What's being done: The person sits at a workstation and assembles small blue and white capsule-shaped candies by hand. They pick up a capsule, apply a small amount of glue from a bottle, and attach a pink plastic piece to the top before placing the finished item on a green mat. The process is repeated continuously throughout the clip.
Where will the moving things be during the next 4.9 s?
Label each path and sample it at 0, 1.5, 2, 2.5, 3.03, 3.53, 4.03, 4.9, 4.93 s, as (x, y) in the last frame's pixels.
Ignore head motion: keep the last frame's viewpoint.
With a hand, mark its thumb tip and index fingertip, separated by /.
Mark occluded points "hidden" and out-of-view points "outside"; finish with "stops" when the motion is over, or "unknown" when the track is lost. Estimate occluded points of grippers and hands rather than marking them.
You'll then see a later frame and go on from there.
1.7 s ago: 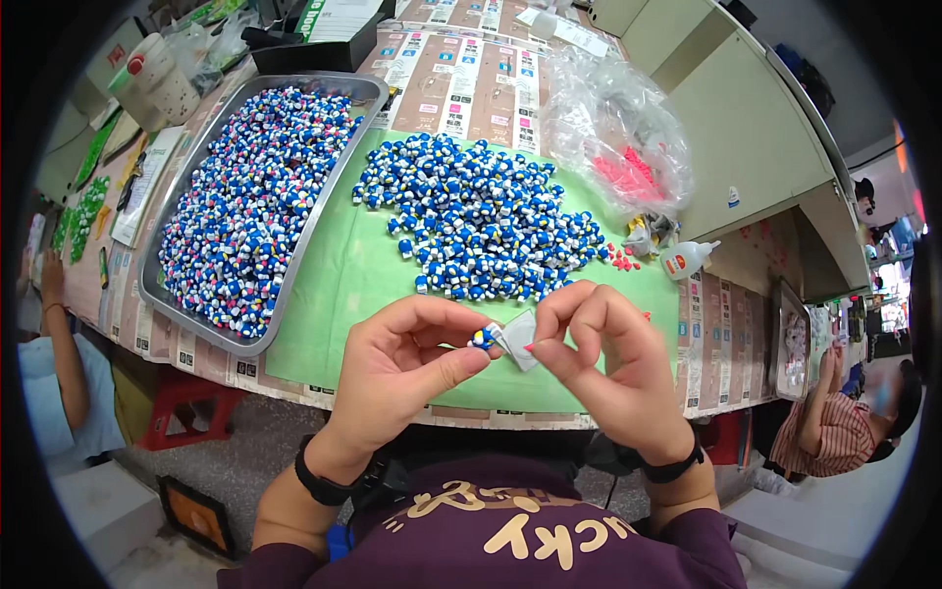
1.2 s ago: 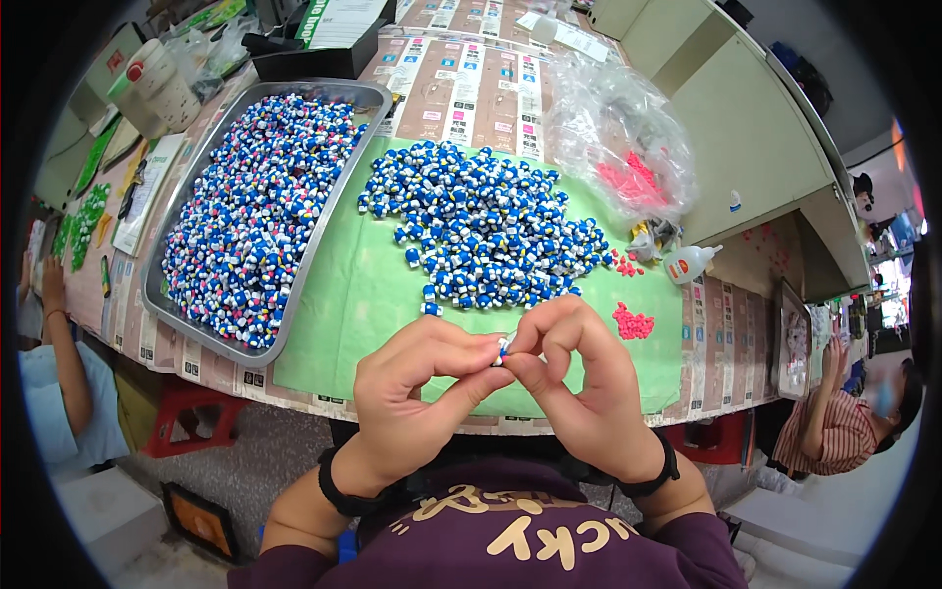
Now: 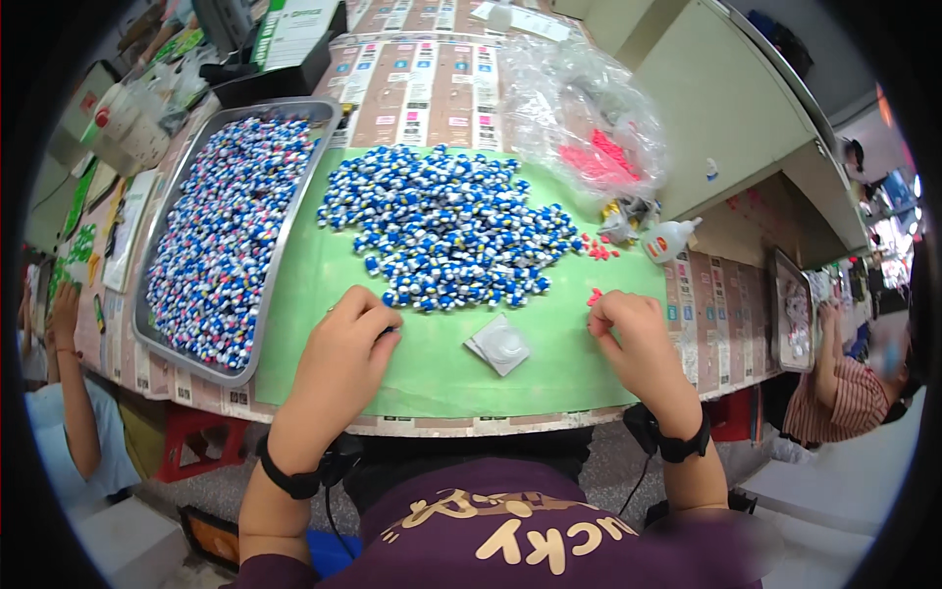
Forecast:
blue and white capsule: (391, 327) hidden hidden hidden (407, 339) (456, 346) (473, 360) hidden hidden
small pink plastic piece: hidden hidden hidden hidden hidden (504, 358) (478, 365) hidden hidden
left hand: (389, 335)/(391, 325) (428, 374)/(432, 381) (437, 368)/(444, 362) (473, 381)/(482, 366) (406, 360)/(406, 323) (455, 369)/(440, 337) (472, 380)/(466, 360) (354, 308)/(340, 277) (369, 313)/(358, 282)
right hand: (605, 329)/(603, 325) (476, 414)/(485, 415) (467, 385)/(483, 371) (522, 386)/(531, 384) (545, 327)/(530, 332) (518, 356)/(549, 360) (487, 371)/(518, 379) (622, 318)/(628, 311) (620, 322)/(625, 314)

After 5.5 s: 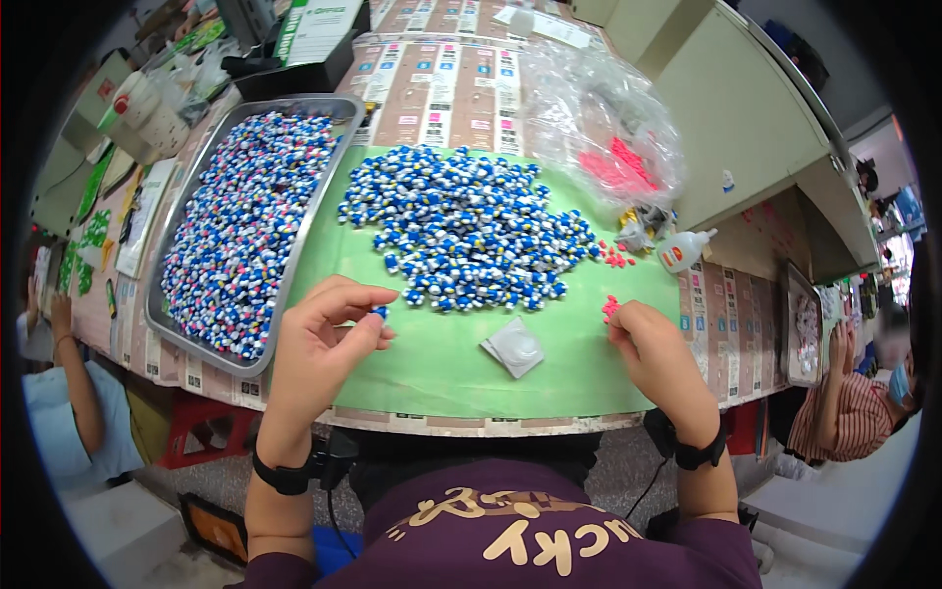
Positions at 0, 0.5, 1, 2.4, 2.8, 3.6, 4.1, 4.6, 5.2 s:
blue and white capsule: (378, 312) hidden hidden (483, 343) (485, 351) hidden hidden hidden hidden
blue and white capsule: (414, 296) (414, 296) (414, 296) (414, 296) (414, 296) (414, 296) (400, 311) (383, 314) hidden
small pink plastic piece: hidden hidden (529, 390) (524, 348) (491, 355) hidden hidden hidden hidden
left hand: (380, 320)/(391, 292) (495, 371)/(515, 351) (517, 388)/(526, 388) (478, 364)/(473, 336) (482, 374)/(475, 347) (249, 269)/(232, 252) (407, 320)/(405, 310) (378, 320)/(389, 297) (512, 378)/(526, 362)
right hand: (620, 338)/(623, 334) (566, 371)/(589, 374) (540, 403)/(555, 404) (533, 349)/(568, 359) (501, 358)/(531, 373) (627, 313)/(624, 303) (633, 326)/(630, 319) (613, 338)/(615, 332) (534, 375)/(553, 373)

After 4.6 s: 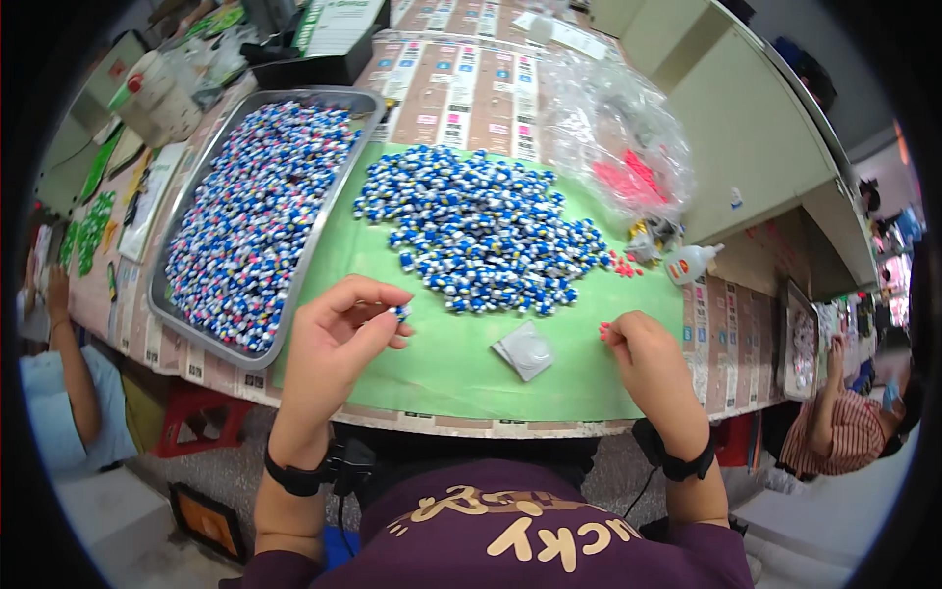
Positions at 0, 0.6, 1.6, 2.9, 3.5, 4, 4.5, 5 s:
blue and white capsule: (399, 312) hidden (468, 338) (451, 347) hidden hidden hidden hidden
blue and white capsule: (408, 262) (408, 262) (408, 262) (408, 262) (399, 281) (393, 295) (404, 299) (420, 313)
left hand: (391, 318)/(403, 296) (526, 380)/(538, 365) (466, 351)/(475, 319) (435, 351)/(433, 345) (391, 287)/(403, 259) (389, 302)/(393, 281) (397, 312)/(406, 279) (485, 369)/(508, 351)
right hand: (617, 345)/(620, 339) (547, 378)/(567, 376) (559, 338)/(560, 331) (560, 350)/(597, 335) (635, 327)/(636, 317) (624, 347)/(626, 341) (614, 347)/(619, 340) (592, 369)/(618, 364)

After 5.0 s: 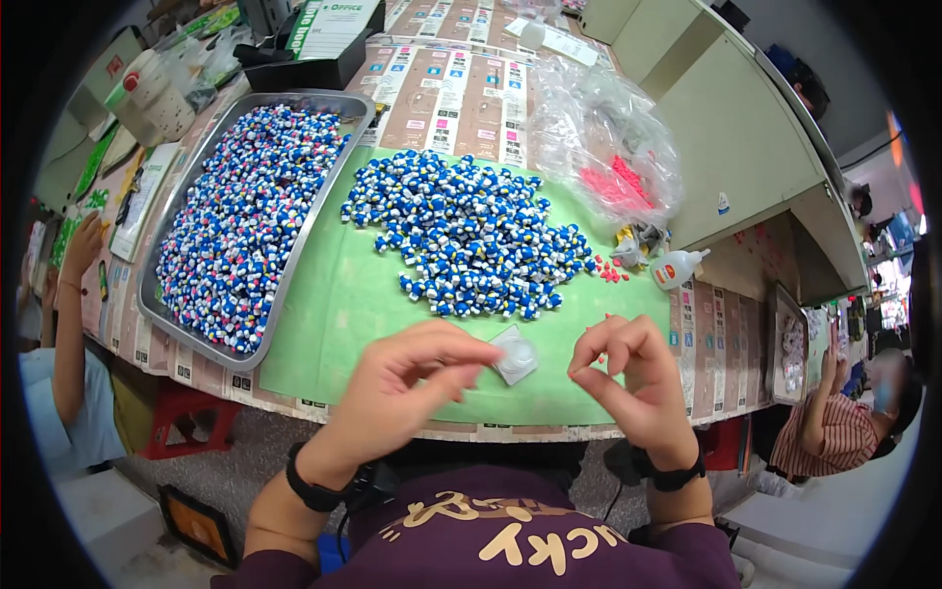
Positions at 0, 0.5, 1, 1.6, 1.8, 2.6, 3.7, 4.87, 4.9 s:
blue and white capsule: (404, 315) (419, 329) (435, 344) (460, 341) (468, 348) (263, 288) hidden hidden hidden
small pink plastic piece: hidden (519, 397) (517, 380) (514, 359) (490, 358) hidden hidden hidden hidden
small pink plastic piece: hidden hidden hidden hidden hidden hidden (558, 372) (538, 348) (536, 346)
left hand: (471, 373)/(494, 355) (507, 391)/(516, 388) (443, 359)/(458, 328) (464, 366)/(460, 333) (474, 372)/(467, 338) (276, 292)/(269, 283) (485, 373)/(494, 363) (445, 359)/(453, 324) (445, 359)/(451, 322)
right hand: (579, 374)/(605, 370) (534, 400)/(542, 403) (555, 352)/(555, 347) (525, 362)/(549, 368) (504, 362)/(533, 375) (593, 340)/(619, 332) (578, 386)/(584, 383) (556, 353)/(558, 354) (555, 352)/(557, 353)

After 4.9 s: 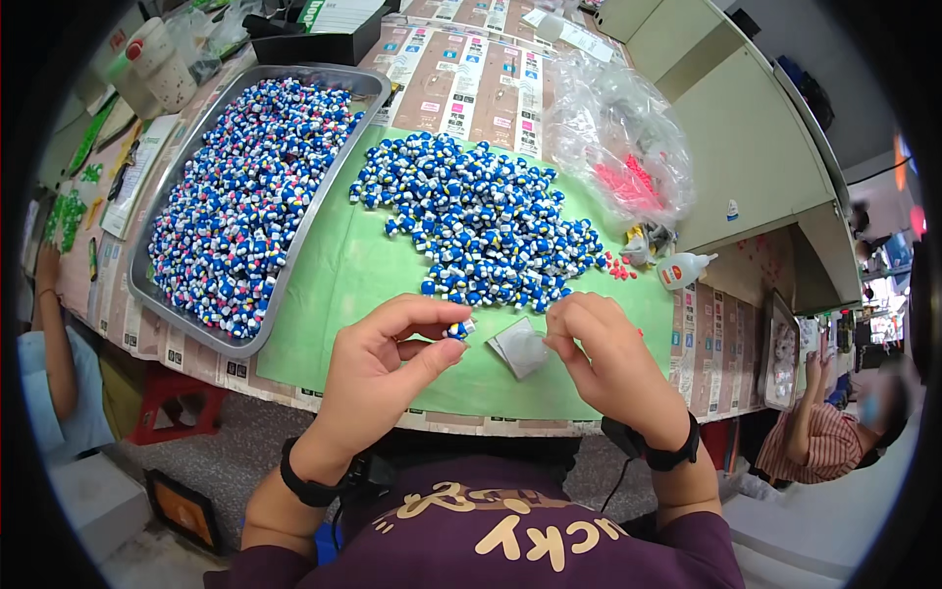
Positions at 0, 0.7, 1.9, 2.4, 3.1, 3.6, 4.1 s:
blue and white capsule: (459, 328) (515, 351) hidden hidden hidden hidden hidden
small pink plastic piece: (546, 340) (529, 363) hidden hidden hidden hidden hidden
pile of blue and white capsules: (477, 218) (477, 218) (477, 218) (472, 223) (473, 246) (480, 251) (488, 245)
left hand: (457, 350)/(465, 313) (505, 374)/(502, 336) (276, 223)/(261, 199) (429, 155)/(413, 133) (432, 170)/(436, 170) (417, 220)/(401, 185) (424, 229)/(408, 189)
right hand: (564, 346)/(568, 348) (535, 371)/(575, 385) (680, 337)/(692, 337) (611, 242)/(596, 214) (470, 170)/(458, 171) (482, 186)/(467, 175) (539, 134)/(537, 134)

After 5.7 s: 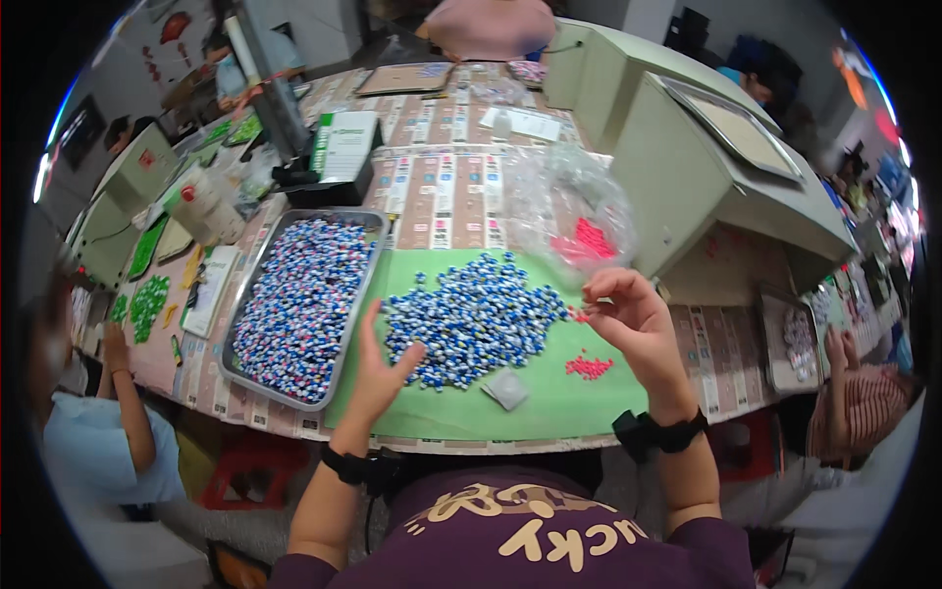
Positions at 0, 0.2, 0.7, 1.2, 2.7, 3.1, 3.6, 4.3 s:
blue and white capsule: hidden hidden hidden hidden hidden (377, 338) (378, 338) (413, 345)
left hand: (427, 352)/(383, 302) (424, 363)/(384, 314) (425, 364)/(385, 315) (424, 368)/(384, 317) (381, 344)/(393, 332) (376, 342)/(380, 333) (374, 338)/(381, 328) (404, 341)/(418, 339)
right hand: (591, 321)/(588, 295) (630, 383)/(661, 336) (671, 441)/(707, 379) (660, 410)/(696, 366) (660, 368)/(674, 355) (639, 378)/(639, 374) (620, 366)/(621, 358) (626, 369)/(630, 362)

